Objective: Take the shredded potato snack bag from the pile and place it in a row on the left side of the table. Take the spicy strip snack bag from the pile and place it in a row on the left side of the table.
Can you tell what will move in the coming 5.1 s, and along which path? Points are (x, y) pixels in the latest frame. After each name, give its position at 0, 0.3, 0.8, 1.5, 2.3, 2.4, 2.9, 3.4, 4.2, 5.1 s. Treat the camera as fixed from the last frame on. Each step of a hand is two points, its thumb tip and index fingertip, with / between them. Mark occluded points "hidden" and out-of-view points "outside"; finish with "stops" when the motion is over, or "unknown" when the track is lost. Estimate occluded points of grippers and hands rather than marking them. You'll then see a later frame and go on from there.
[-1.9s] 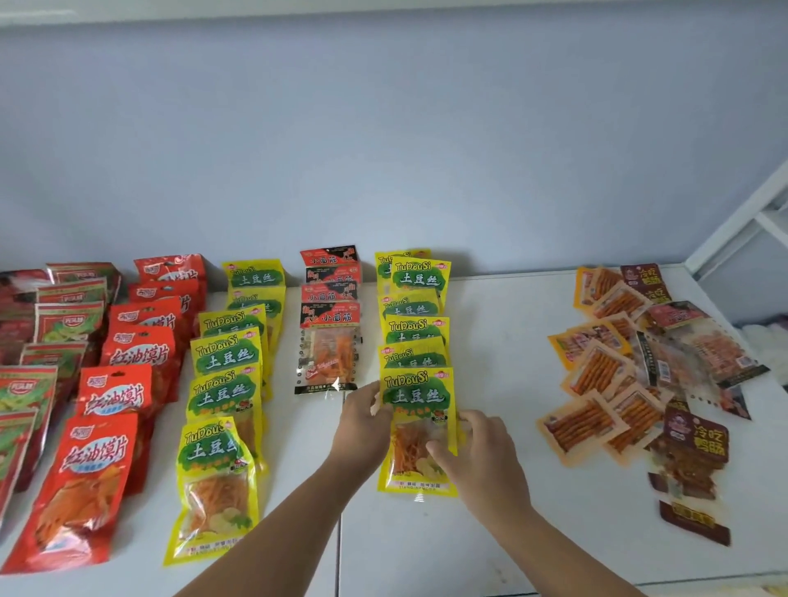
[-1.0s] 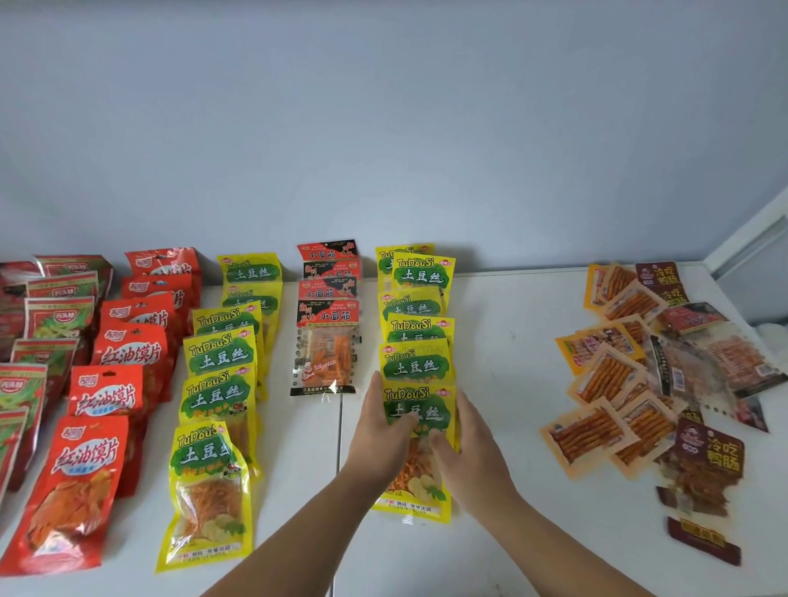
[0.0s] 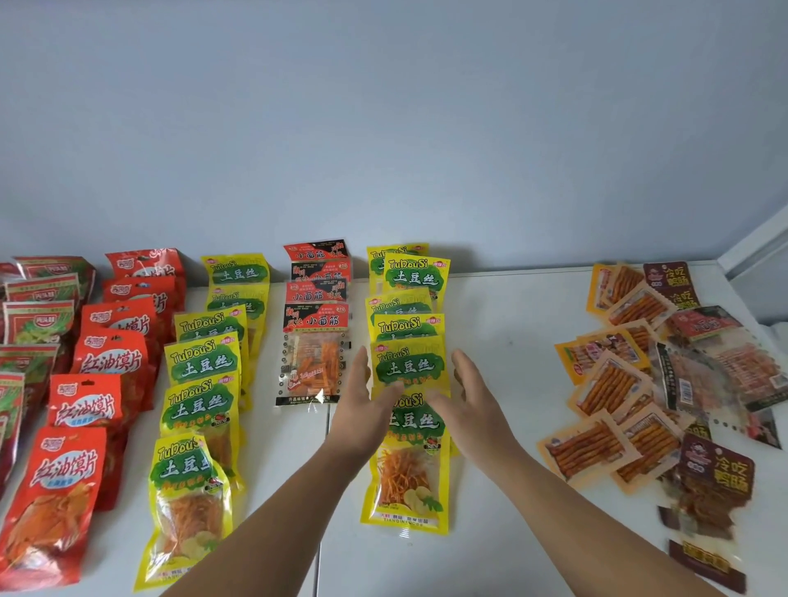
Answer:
clear spicy strip bag with red and black top: (698, 385) (698, 385) (698, 385) (698, 385) (698, 385) (698, 385) (698, 385) (698, 385) (694, 372) (698, 306)
clear spicy strip bag with red and black top: (736, 357) (736, 357) (736, 357) (736, 357) (736, 357) (736, 357) (736, 357) (736, 357) (734, 350) outside
left hand: (399, 381)/(370, 344) (400, 334)/(379, 313) (399, 306)/(388, 296) (405, 337)/(387, 305) (630, 505)/(622, 469) (673, 544)/(660, 503) (693, 545)/(673, 511) (721, 400)/(706, 369) (702, 388)/(683, 337) (676, 326)/(662, 322)
right hand: (425, 389)/(447, 345) (421, 358)/(426, 330) (419, 289)/(418, 285) (459, 353)/(470, 335) (683, 559)/(685, 525) outside/(718, 574) outside outside (731, 357)/(764, 353) (785, 368)/outside

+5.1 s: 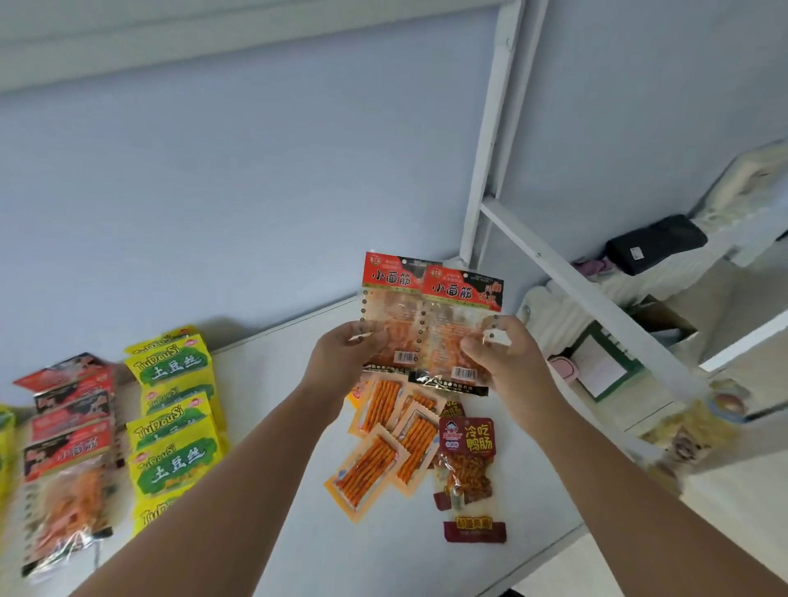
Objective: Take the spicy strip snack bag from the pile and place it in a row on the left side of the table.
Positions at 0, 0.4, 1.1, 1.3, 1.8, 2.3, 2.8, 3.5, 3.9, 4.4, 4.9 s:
clear spicy strip bag with red and black top: (395, 314) (403, 358) (270, 495) (171, 537) outside (57, 529) (68, 523) (62, 496) stops
clear spicy strip bag with red and black top: (456, 330) (470, 384) (338, 518) (237, 562) outside (103, 558) (70, 571) (55, 577) (57, 590) stops
left hand: (386, 337)/(383, 334) (406, 392)/(398, 385) (260, 563)/(262, 551) outside/(157, 596) outside (24, 577)/(18, 578) outside/(11, 577) outside outside outside outside/(353, 568)
right hand: (458, 345)/(473, 328) (468, 412)/(477, 389) (349, 572)/(351, 534) outside outside outside/(100, 581) outside/(76, 584) outside/(64, 581) outside/(80, 595) outside outside

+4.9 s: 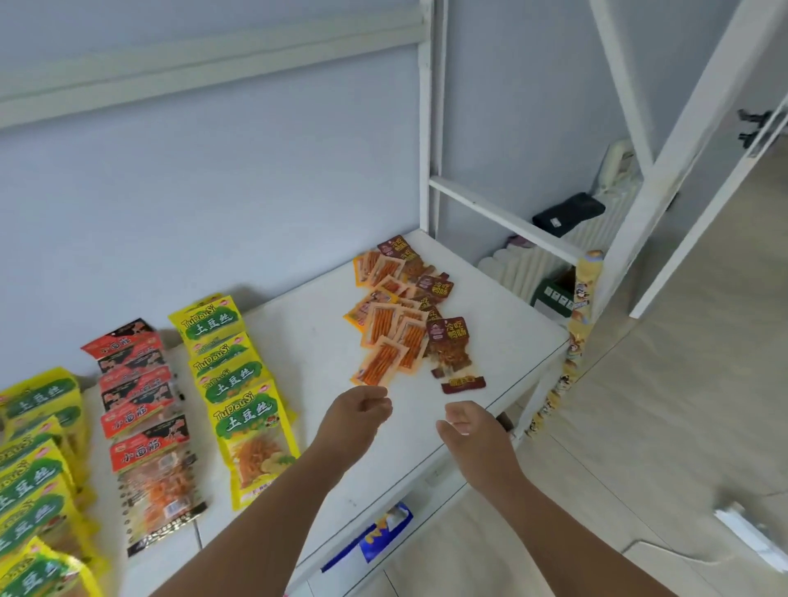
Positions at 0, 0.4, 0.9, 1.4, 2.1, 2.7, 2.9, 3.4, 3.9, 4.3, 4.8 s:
small pale orange spicy strip packet: (380, 363) (380, 366) (359, 344) (363, 335) (305, 332) (346, 310) (326, 301) (277, 310) stops
small pale orange spicy strip packet: (380, 325) (380, 325) (380, 325) (380, 325) (350, 312) (371, 274) (366, 275) (304, 315) (292, 323) (299, 323) (287, 314)
left hand: (387, 406)/(385, 394) (373, 381)/(363, 362) (360, 351)/(340, 334) (365, 330)/(330, 319) (302, 329)/(300, 332) (336, 309)/(335, 309) (322, 298)/(323, 299) (275, 312)/(281, 309) (261, 320)/(266, 313) (291, 301)/(285, 298) (379, 295)/(363, 281)
right hand: (439, 422)/(445, 407) (394, 382)/(396, 371) (369, 343)/(364, 333) (364, 304)/(355, 300) (346, 305)/(356, 295) (363, 268)/(368, 270) (361, 267)/(366, 272) (307, 306)/(313, 307) (293, 312)/(301, 313) (322, 298)/(321, 295) (392, 268)/(391, 267)

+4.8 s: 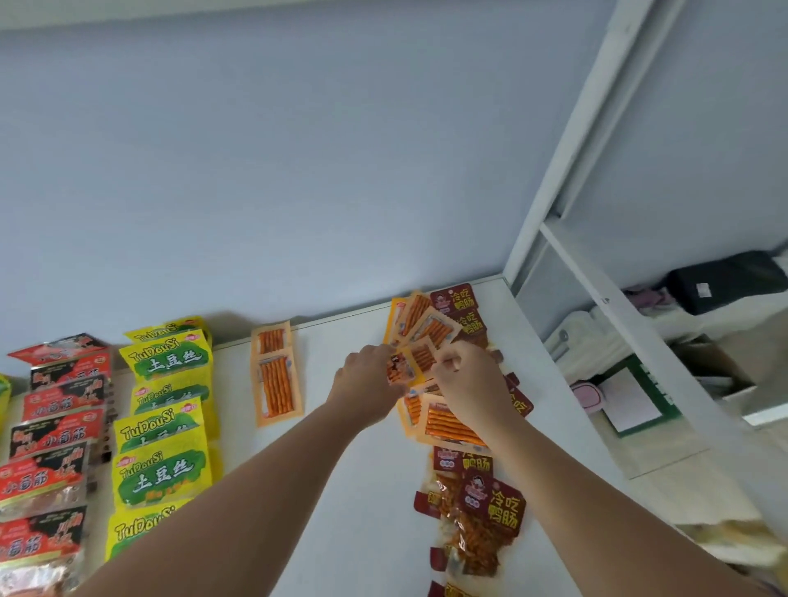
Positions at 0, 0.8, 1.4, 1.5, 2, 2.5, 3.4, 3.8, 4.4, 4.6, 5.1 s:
small yellow-orange printed snack packet: (396, 368) (323, 390) (278, 418) (283, 417) (274, 406) (271, 402) (270, 395) stops
small pale orange spicy strip packet: (422, 357) (366, 357) (337, 401) (335, 418) (308, 443) (293, 443) (281, 428) stops
small pale orange spicy strip packet: (451, 425) (451, 425) (451, 425) (451, 425) (451, 425) (451, 425) (451, 425) (451, 425) (465, 413) (463, 392) (432, 409)
left hand: (407, 383)/(394, 346) (341, 368)/(328, 365) (267, 397)/(268, 401) (273, 397)/(273, 400) (245, 403)/(255, 416) (249, 410)/(260, 397) (397, 469)/(398, 442) (444, 474)/(434, 440) (460, 426)/(461, 373) (458, 406)/(448, 379) (438, 401)/(442, 418)
right hand: (437, 360)/(436, 352) (362, 354)/(372, 356) (328, 391)/(331, 407) (324, 407)/(328, 422) (293, 431)/(300, 432) (307, 441)/(301, 426) (509, 490)/(497, 477) (524, 485)/(515, 473) (495, 436)/(492, 429) (496, 431)/(493, 426) (468, 425)/(464, 415)

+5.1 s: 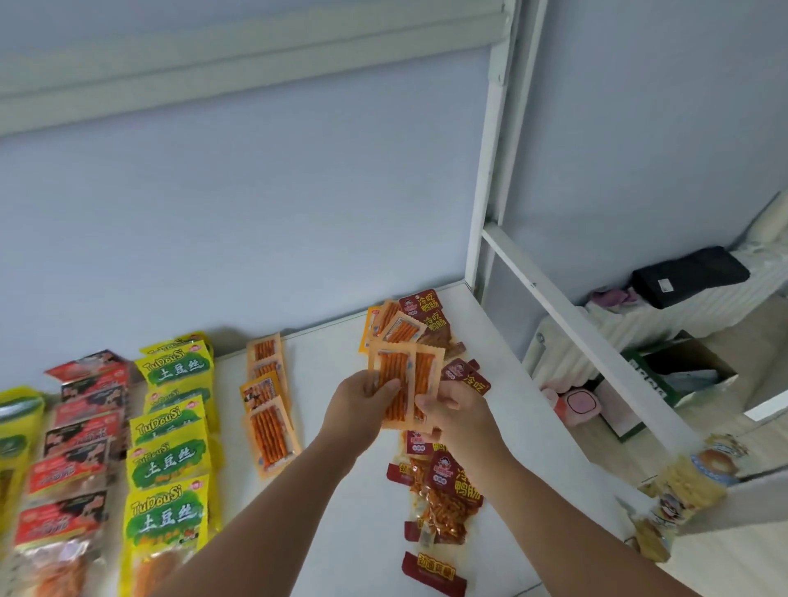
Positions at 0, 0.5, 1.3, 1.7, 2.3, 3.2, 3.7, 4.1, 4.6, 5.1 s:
small pale orange spicy strip packet: (392, 384) (283, 462) (271, 461) (278, 453) (282, 443) stops
small pale orange spicy strip packet: (425, 386) (352, 435) (301, 504) (294, 498) (291, 515) stops
small orange spicy strip packet: (382, 320) (382, 320) (382, 320) (382, 320) (382, 320) (407, 316) (373, 325) (325, 350) (323, 336) (319, 333)
small pale orange spicy strip packet: (401, 331) (401, 331) (401, 331) (401, 331) (401, 331) (416, 321) (398, 310) (360, 333) (362, 330) (334, 343)
left hand: (393, 374)/(399, 390) (275, 467)/(277, 470) (253, 471)/(260, 478) (240, 469)/(255, 454) (332, 403)/(332, 390) (419, 327)/(399, 313) (382, 312)/(378, 323) (330, 330)/(330, 350) (317, 328)/(319, 329) (296, 333)/(311, 338)
right hand: (419, 391)/(417, 385) (357, 449)/(357, 454) (299, 516)/(300, 530) (282, 501)/(301, 491) (380, 427)/(379, 426) (426, 326)/(427, 320) (413, 310)/(419, 308) (362, 325)/(358, 339) (371, 323)/(367, 337) (339, 337)/(341, 343)

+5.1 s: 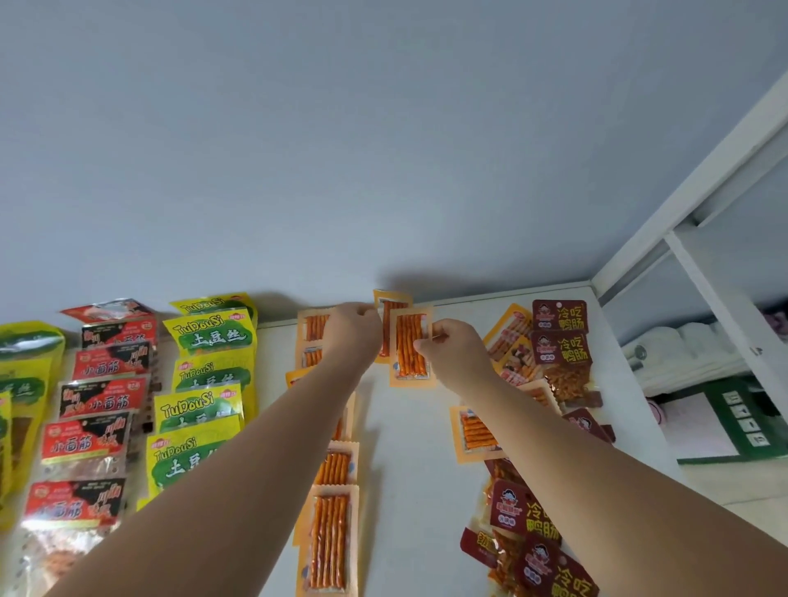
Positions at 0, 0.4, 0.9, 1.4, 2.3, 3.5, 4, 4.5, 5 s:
small yellow-orange printed snack packet: (508, 334) (508, 334) (508, 334) (530, 335) (468, 323) (395, 380) (391, 380) stops
small yellow-orange printed snack packet: (518, 362) (518, 362) (518, 362) (544, 363) (480, 381) (433, 399) (410, 402) (405, 414) (405, 414)
left hand: (363, 320)/(381, 331) (363, 331)/(381, 335) (507, 363)/(475, 328) (533, 376)/(496, 350) (486, 352)/(468, 352) (393, 378)/(397, 388) (359, 396)/(371, 413) (306, 436)/(335, 412) (371, 519)/(389, 513)
right hand: (417, 336)/(416, 342) (420, 342)/(416, 347) (539, 366)/(527, 348) (559, 376)/(546, 356) (473, 373)/(478, 387) (440, 397)/(434, 401) (423, 405)/(415, 406) (454, 432)/(448, 410) (522, 522)/(508, 501)

